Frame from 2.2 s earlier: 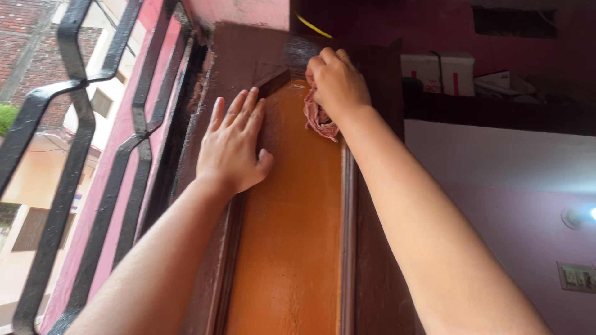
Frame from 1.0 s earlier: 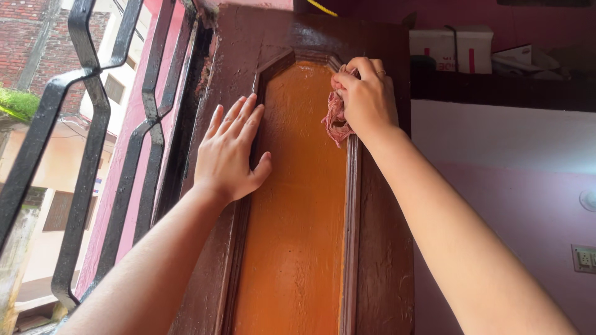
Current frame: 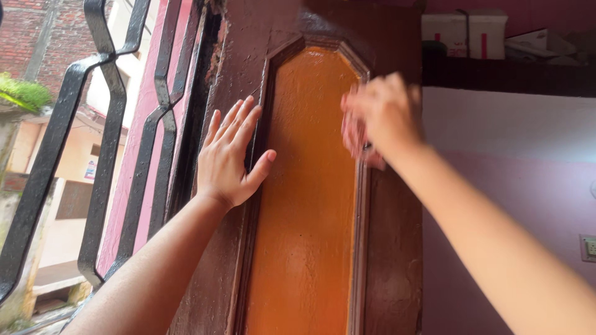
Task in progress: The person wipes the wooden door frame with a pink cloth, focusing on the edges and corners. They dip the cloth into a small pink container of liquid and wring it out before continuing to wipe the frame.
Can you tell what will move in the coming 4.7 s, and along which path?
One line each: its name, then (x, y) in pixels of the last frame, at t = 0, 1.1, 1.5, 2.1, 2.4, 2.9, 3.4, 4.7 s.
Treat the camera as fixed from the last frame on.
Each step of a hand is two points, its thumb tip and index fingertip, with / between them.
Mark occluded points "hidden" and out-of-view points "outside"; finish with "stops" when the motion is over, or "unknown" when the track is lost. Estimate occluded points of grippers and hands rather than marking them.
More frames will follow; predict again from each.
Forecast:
pink cloth: (354, 130) (300, 89) (274, 61) (238, 130) (231, 209) (234, 301) outside outside
left hand: (270, 150)/(254, 106) (242, 148)/(231, 107) (238, 131)/(231, 93) (229, 160)/(219, 121) (234, 225)/(219, 180) outside/(213, 288) outside outside
right hand: (352, 111)/(347, 108) (310, 63)/(307, 58) (286, 42)/(283, 29) (239, 144)/(236, 135) (233, 205)/(231, 191) (230, 326)/(228, 307) outside outside

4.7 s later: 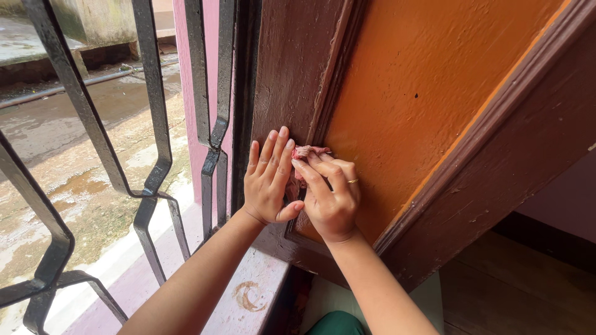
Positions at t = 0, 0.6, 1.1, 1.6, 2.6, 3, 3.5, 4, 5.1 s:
pink cloth: (304, 158) (300, 187) (298, 233) (352, 257) (335, 257) (309, 253) (341, 278) (367, 267) (461, 157)
left hand: (303, 202)/(287, 142) (297, 208)/(287, 143) (303, 234)/(286, 182) (316, 253)/(291, 195) (294, 262)/(292, 211) (295, 260)/(292, 209) (291, 261)/(290, 210) (355, 215)/(353, 167) (363, 199)/(375, 156)
right hand: (304, 165)/(297, 156) (303, 188)/(296, 187) (296, 243)/(292, 239) (355, 268)/(346, 257) (336, 268)/(330, 261) (315, 262)/(307, 251) (342, 272)/(338, 265) (372, 257)/(369, 251) (471, 173)/(463, 166)

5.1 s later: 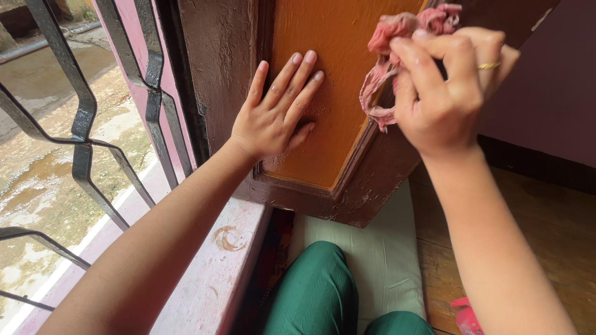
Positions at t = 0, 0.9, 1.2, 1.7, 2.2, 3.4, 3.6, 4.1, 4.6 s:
pink cloth: (393, 54) outside (381, 51) hidden hidden hidden hidden hidden hidden
left hand: (314, 121)/(318, 71) (305, 129)/(307, 76) (329, 59)/outside unknown
right hand: (403, 71)/(394, 63) outside (355, 82)/(385, 62) unknown

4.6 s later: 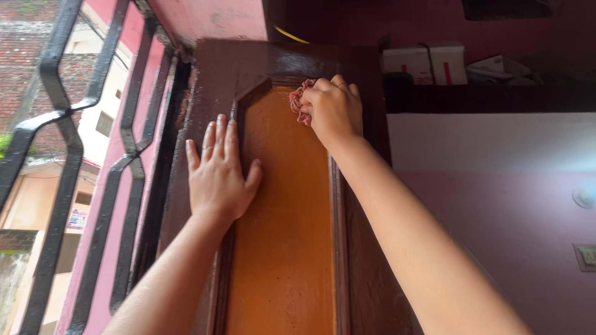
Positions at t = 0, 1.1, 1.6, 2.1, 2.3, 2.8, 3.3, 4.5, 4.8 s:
pink cloth: (302, 100) (301, 173) (267, 115) (288, 124) (267, 121) (252, 106) (228, 138) (274, 226) (279, 233)
left hand: (256, 162)/(227, 120) (254, 173)/(219, 127) (250, 171)/(223, 130) (240, 171)/(215, 135) (236, 171)/(214, 135) (227, 168)/(207, 136) (206, 168)/(188, 134) (223, 181)/(225, 173) (221, 193)/(220, 171)
right hand: (307, 105)/(307, 104) (301, 170)/(303, 168) (269, 117)/(272, 116) (287, 131)/(285, 127) (270, 130)/(269, 128) (256, 106)/(256, 105) (226, 152)/(224, 147) (284, 235)/(285, 238) (289, 231)/(294, 238)

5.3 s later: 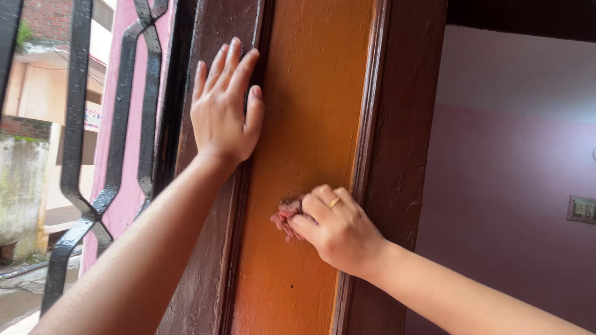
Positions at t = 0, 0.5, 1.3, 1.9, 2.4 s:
pink cloth: (289, 218) (322, 103) (322, 124) stops
left hand: (255, 93)/(252, 53) (275, 154)/(291, 134) (277, 177)/(300, 169) stops
right hand: (291, 214)/(298, 211) (328, 107)/(329, 107) (331, 126)/(329, 128) (332, 128)/(331, 131) (332, 129)/(332, 132)

